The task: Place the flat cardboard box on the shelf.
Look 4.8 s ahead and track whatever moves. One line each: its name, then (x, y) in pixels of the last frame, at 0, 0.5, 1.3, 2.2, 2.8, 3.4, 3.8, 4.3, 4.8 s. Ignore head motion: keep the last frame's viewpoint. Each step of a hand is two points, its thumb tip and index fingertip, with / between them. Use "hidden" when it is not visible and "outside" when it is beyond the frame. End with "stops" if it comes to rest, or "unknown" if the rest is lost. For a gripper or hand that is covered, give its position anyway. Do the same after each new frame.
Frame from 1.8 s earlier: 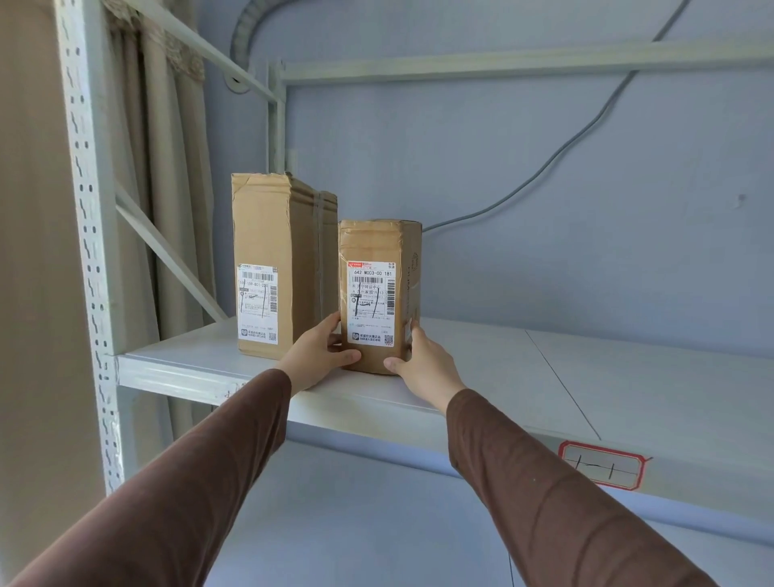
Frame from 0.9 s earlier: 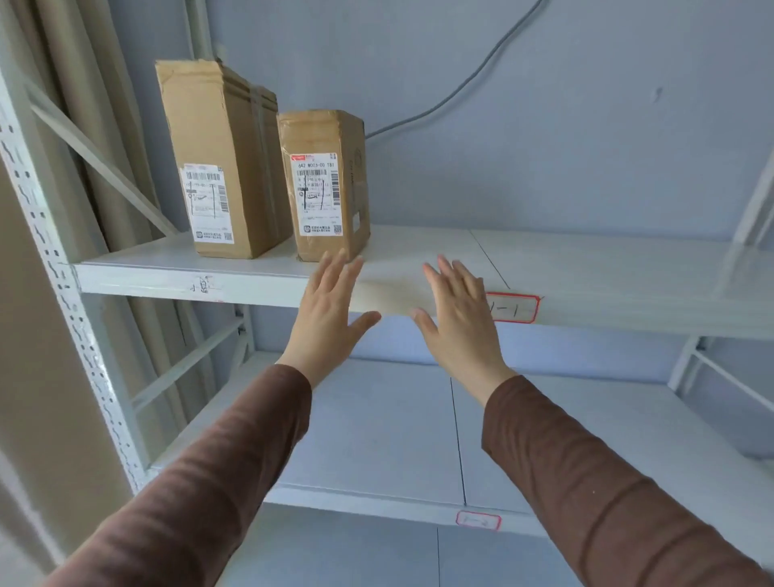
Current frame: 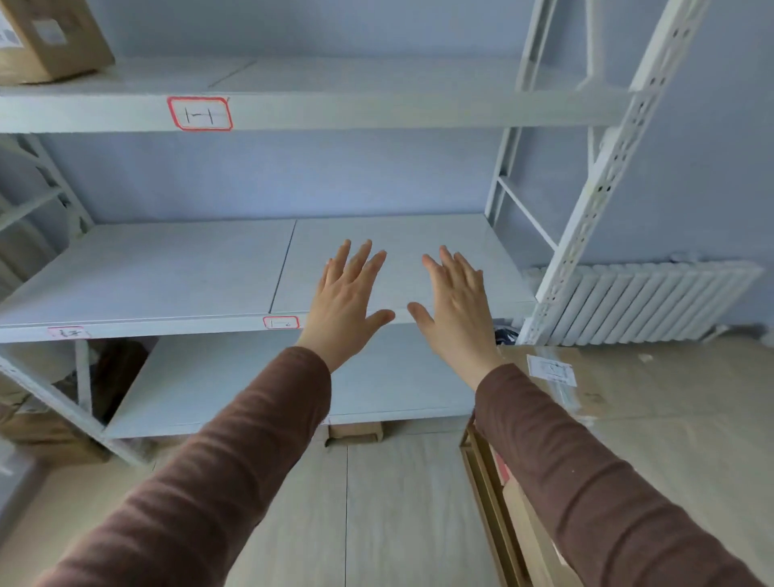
flat cardboard box labeled 1-2: (538, 539) (538, 539) (538, 539) (564, 551) (479, 541) (255, 404) (154, 377) (106, 305) (70, 273)
left hand: (392, 308)/(379, 249) (462, 367)/(442, 319) (563, 437)/(527, 411) (567, 561)/(526, 552) (496, 582)/(465, 579) (267, 516)/(197, 510) (170, 466)/(68, 475) (114, 353)/(107, 351) (81, 315)/(91, 322)
right hand: (413, 300)/(430, 253) (489, 362)/(503, 325) (607, 419)/(604, 395) (616, 540)/(619, 539) (549, 519)/(544, 499) (356, 418)/(349, 375) (256, 366)/(240, 330) (165, 271)/(146, 243) (75, 258)/(59, 241)

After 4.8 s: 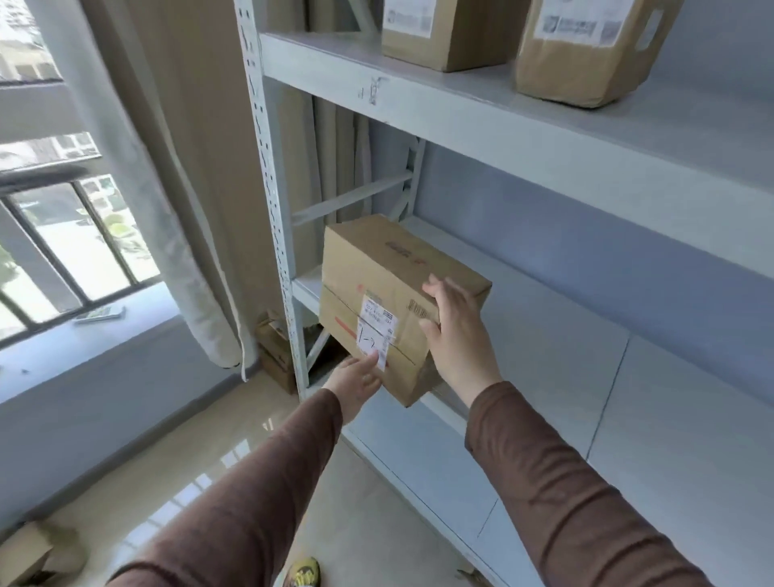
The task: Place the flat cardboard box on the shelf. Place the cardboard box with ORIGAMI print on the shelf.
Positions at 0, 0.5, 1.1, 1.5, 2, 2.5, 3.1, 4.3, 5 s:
flat cardboard box labeled 1-2: (397, 303) (382, 262) (386, 268) (402, 251) (406, 252) (419, 275) stops
left hand: (380, 356)/(378, 358) (357, 311)/(326, 304) (344, 304)/(328, 281) (364, 285)/(346, 269) (368, 291)/(340, 268) (401, 354)/(377, 318) outside/(523, 558) outside outside
right hand: (428, 318)/(425, 288) (419, 286)/(427, 255) (394, 338)/(431, 320) (414, 321)/(448, 304) (417, 321)/(451, 306) (444, 377)/(478, 360) outside unknown

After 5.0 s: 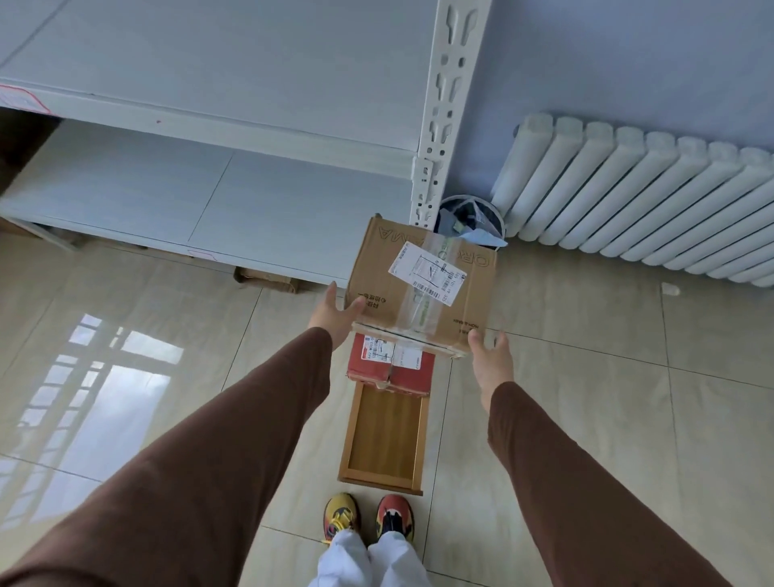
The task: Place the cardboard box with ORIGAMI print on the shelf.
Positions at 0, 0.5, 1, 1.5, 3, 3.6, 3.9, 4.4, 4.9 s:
cardboard box with ORIGAMI print: (422, 284) (382, 271) (98, 150) outside outside outside outside outside outside
left hand: (363, 296)/(335, 281) (316, 309)/(304, 288) outside unknown
right hand: (474, 330)/(497, 328) (442, 324)/(446, 313) (169, 224)/(195, 177) unknown

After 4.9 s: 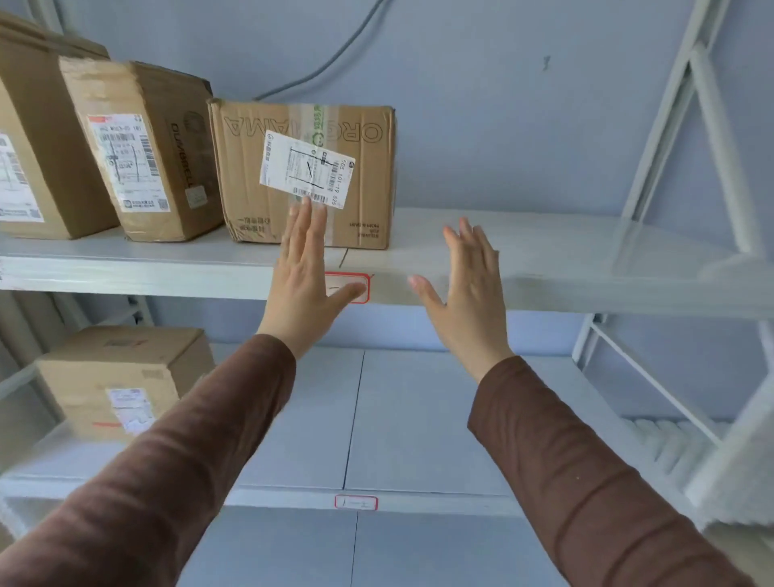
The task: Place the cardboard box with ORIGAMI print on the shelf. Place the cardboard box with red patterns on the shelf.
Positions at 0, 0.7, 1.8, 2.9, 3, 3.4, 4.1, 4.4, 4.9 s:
cardboard box with red patterns: outside outside outside outside outside (326, 461) (286, 415) (289, 416) (292, 406)
left hand: (359, 281)/(315, 205) (644, 531)/(599, 454) outside outside outside (366, 526)/(354, 522) (255, 476)/(199, 471) (243, 474)/(211, 439) (242, 455)/(222, 436)
right hand: (416, 273)/(449, 231) (694, 514)/(699, 466) outside outside outside/(429, 558) (376, 461)/(355, 428) (332, 431)/(317, 403) (320, 470)/(359, 419) (325, 464)/(343, 441)

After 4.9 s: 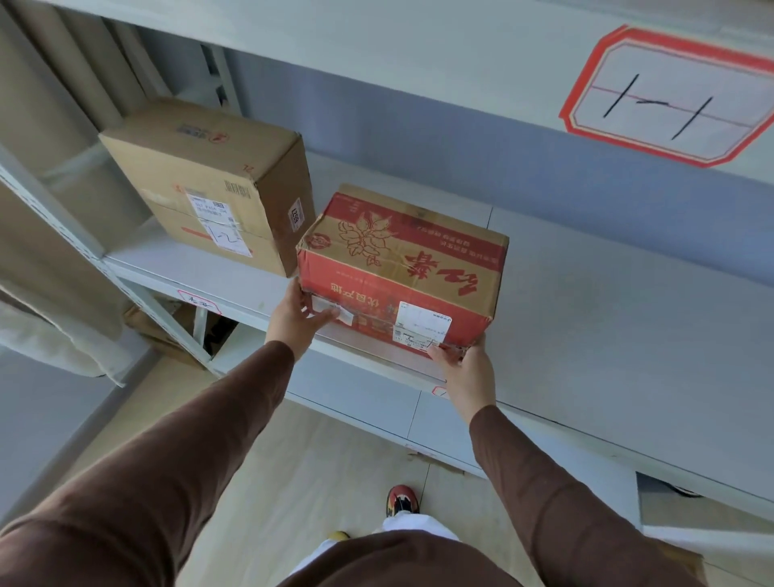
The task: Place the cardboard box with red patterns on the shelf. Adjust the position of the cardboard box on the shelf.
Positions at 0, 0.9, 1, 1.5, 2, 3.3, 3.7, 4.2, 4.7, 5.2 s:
cardboard box with red patterns: (402, 269) (401, 249) stops
left hand: (338, 311)/(317, 282) (337, 292)/(297, 237) (341, 286)/(295, 221) unknown
right hand: (432, 351)/(458, 328) (437, 321)/(516, 283) (437, 320)/(512, 273) unknown

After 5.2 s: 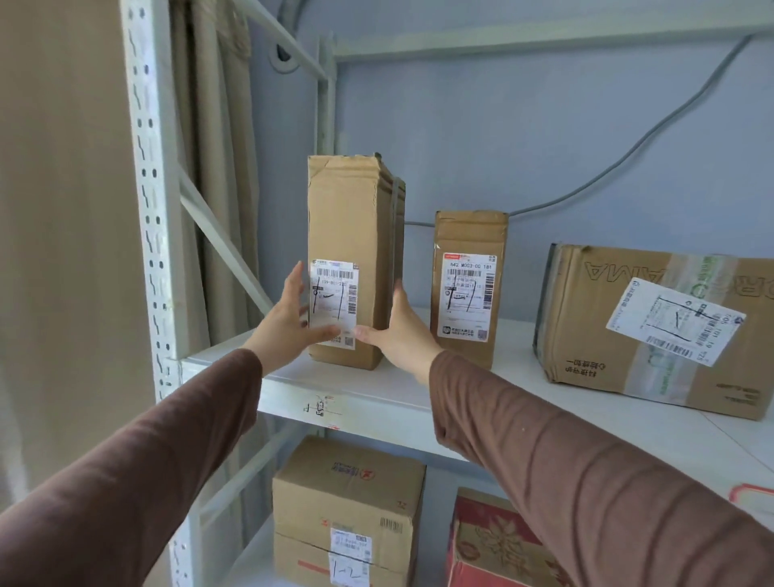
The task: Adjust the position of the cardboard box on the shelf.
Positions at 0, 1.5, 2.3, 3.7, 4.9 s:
tall cardboard box: (353, 259) (347, 329) hidden hidden hidden
flat cardboard box labeled 1-2: (348, 514) (348, 514) (352, 501) (350, 492) (350, 492)
cardboard box with red patterns: (502, 545) (502, 545) (502, 545) (540, 581) (534, 550)
left hand: (339, 333)/(305, 263) (289, 541)/(280, 476) (308, 536)/(286, 524) outside outside/(415, 586)
right hand: (350, 327)/(400, 277) (359, 553)/(373, 486) (383, 558)/(402, 536) outside outside

